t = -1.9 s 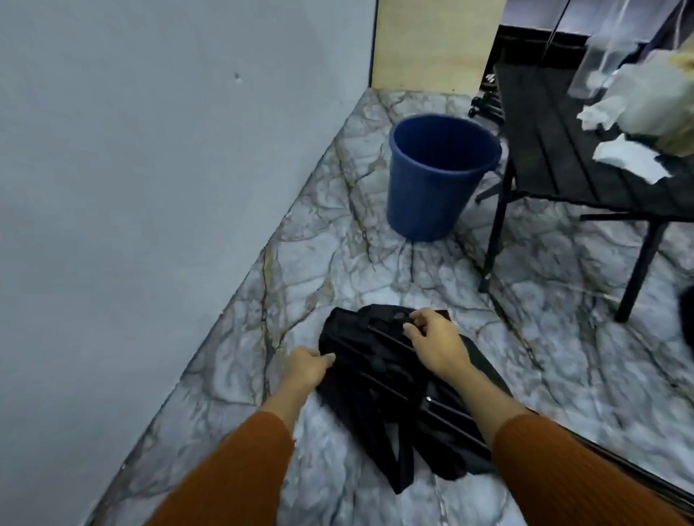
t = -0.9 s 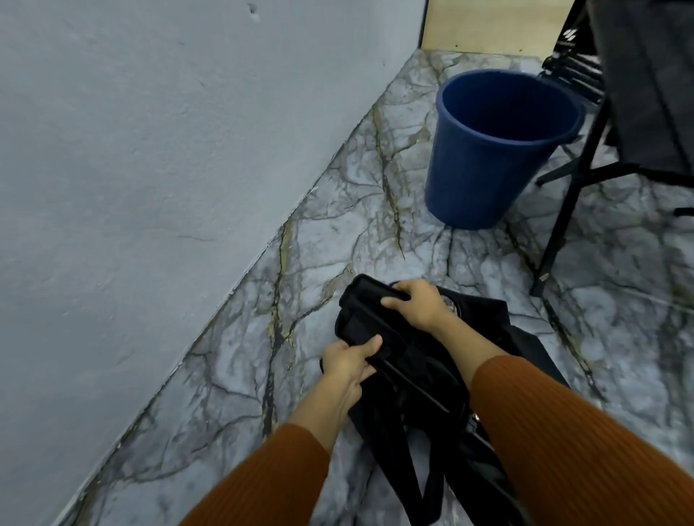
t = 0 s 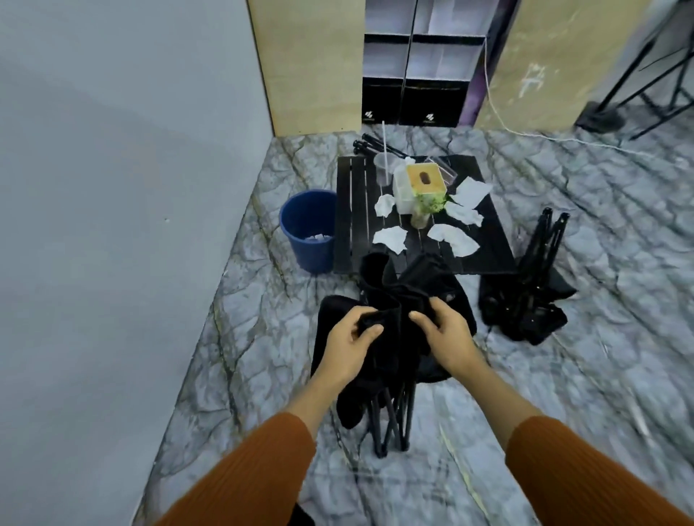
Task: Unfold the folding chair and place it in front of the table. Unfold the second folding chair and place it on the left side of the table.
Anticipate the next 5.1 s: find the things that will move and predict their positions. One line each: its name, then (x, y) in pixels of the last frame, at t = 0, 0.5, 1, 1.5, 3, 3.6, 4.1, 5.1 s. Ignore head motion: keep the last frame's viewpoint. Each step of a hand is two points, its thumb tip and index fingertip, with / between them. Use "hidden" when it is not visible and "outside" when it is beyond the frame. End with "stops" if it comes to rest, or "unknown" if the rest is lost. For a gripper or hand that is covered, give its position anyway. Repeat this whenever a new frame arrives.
black folding camping chair: (390, 342) (421, 332) (457, 362) (449, 399) (432, 357) (462, 333) stops
left hand: (381, 325)/(383, 317) (385, 308)/(386, 293) (378, 366)/(393, 355) (367, 475)/(373, 452) (350, 380)/(354, 366) outside outside outside
right hand: (412, 312)/(413, 312) (522, 301)/(525, 290) (668, 375)/(669, 352) (693, 520)/(674, 478) (652, 441)/(635, 409) outside outside outside

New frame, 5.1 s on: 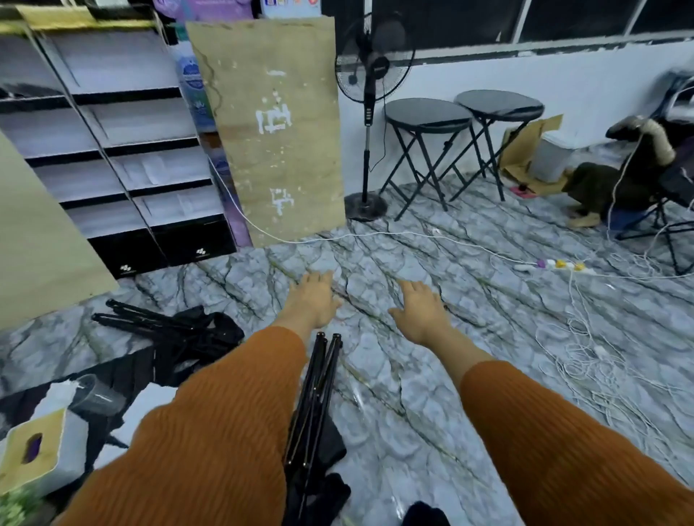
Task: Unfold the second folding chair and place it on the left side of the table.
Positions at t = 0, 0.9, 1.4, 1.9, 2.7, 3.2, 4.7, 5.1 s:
black folding camping chair: (312, 439) (312, 439) (312, 439) (312, 439) (304, 467) (291, 402) (309, 322) (317, 318)
left hand: (341, 298)/(329, 268) (236, 338)/(195, 344) (259, 447)/(243, 477) (308, 512)/(313, 501) (294, 525)/outside (288, 433)/(284, 441) (367, 361)/(355, 366) (363, 341)/(354, 357)
right hand: (391, 307)/(402, 279) (265, 292)/(244, 282) (255, 357)/(237, 362) (269, 464)/(261, 469) (271, 523)/(277, 518) (265, 417)/(264, 419) (305, 245)/(301, 251) (318, 253)/(299, 254)

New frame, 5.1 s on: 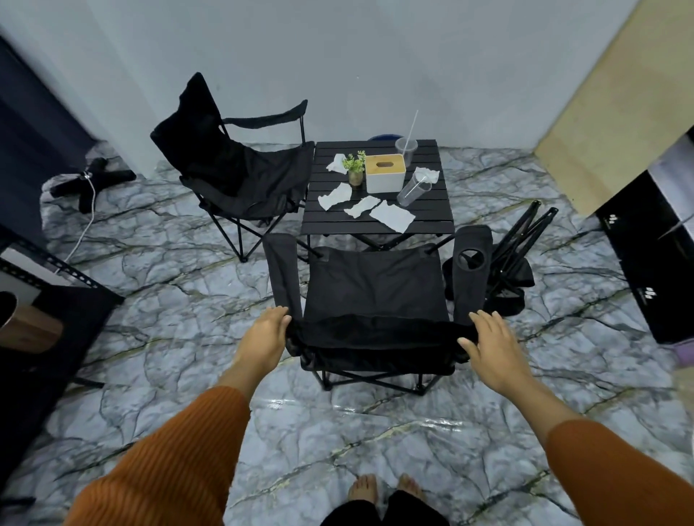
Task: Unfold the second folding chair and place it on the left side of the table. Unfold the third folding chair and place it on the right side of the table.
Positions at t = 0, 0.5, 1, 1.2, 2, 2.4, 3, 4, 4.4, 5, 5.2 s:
black folding camping chair: (374, 314) (336, 355) stops
black folding camping chair: (512, 269) (512, 269) (512, 269) (512, 269) (512, 269) (512, 269) (512, 269) (512, 269) (512, 269) (482, 283) (480, 288)
left hand: (287, 317)/(288, 310) (441, 310)/(434, 286) (586, 305)/(579, 273) (658, 289)/(645, 257) outside outside (650, 68)/(624, 61) (569, 162)/(552, 178) (565, 231)/(561, 248) (490, 298)/(489, 304) (482, 301)/(482, 308)
right hand: (463, 336)/(474, 314) (530, 339)/(558, 314) (643, 331)/(681, 313) outside outside outside outside/(690, 42) (566, 123)/(544, 126) (542, 190)/(524, 194) (471, 276)/(468, 284) (463, 290)/(459, 294)

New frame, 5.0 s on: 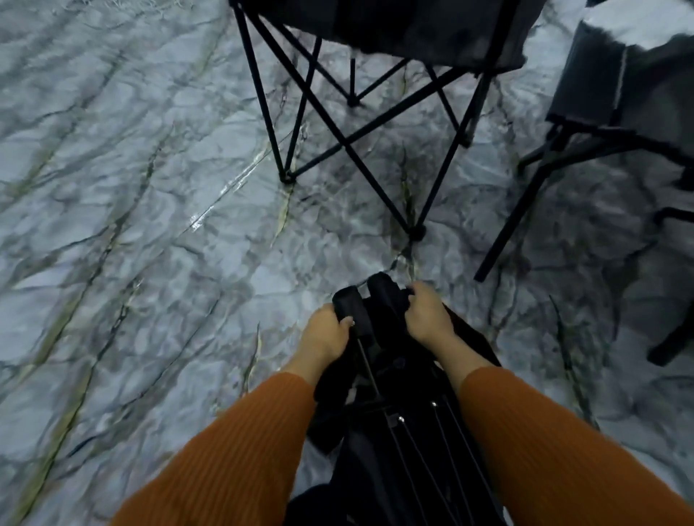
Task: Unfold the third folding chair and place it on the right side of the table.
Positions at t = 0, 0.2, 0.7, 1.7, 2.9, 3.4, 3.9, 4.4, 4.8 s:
black folding camping chair: (407, 407) (399, 400) (429, 425) hidden outside outside outside stops
left hand: (349, 317)/(339, 317) (353, 308)/(342, 306) (368, 301)/(358, 287) unknown
right hand: (417, 309)/(402, 296) (396, 292)/(395, 293) (422, 262)/(417, 265) unknown

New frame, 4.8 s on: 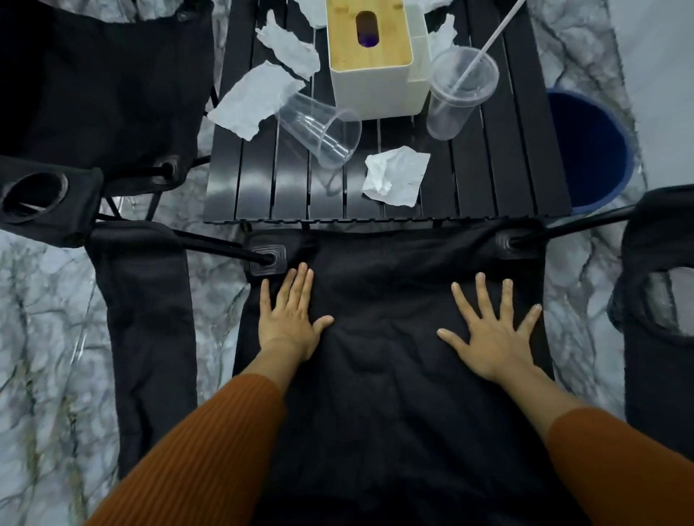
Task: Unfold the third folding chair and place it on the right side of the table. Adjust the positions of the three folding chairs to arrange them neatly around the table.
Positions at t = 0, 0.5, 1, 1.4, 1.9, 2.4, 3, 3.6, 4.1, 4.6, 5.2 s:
black folding camping chair: (98, 98) (98, 98) (98, 98) (98, 98) (98, 98) (98, 98) (98, 98) (98, 98) (98, 98) (98, 98) (42, 78)
left hand: (333, 311)/(306, 269) (373, 348)/(352, 302) (361, 386)/(344, 341) (346, 377)/(323, 319) unknown
right hand: (439, 328)/(458, 283) (410, 358)/(429, 309) (426, 394)/(437, 346) (466, 389)/(472, 335) unknown

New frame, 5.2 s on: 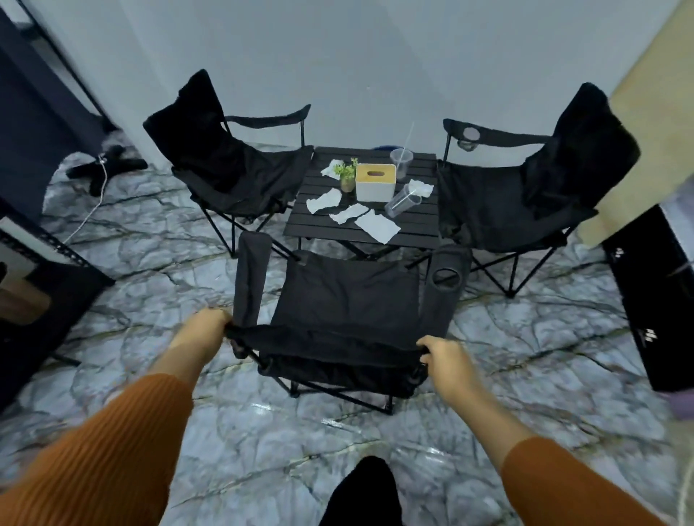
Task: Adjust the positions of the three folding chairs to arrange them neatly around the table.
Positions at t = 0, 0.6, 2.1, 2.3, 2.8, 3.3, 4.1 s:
black folding camping chair: (347, 320) (334, 298) (343, 307) stops
left hand: (212, 330)/(225, 329) (199, 291)/(220, 293) (322, 301)/(316, 280) (323, 294)/(316, 278) (318, 302)/(311, 293) (250, 256)/(248, 245) (248, 248)/(246, 236)
right hand: (428, 355)/(419, 346) (421, 329)/(408, 317) (367, 314)/(383, 294) (358, 304)/(378, 289) (343, 320)/(356, 304) (267, 275)/(268, 261) (239, 277)/(248, 268)

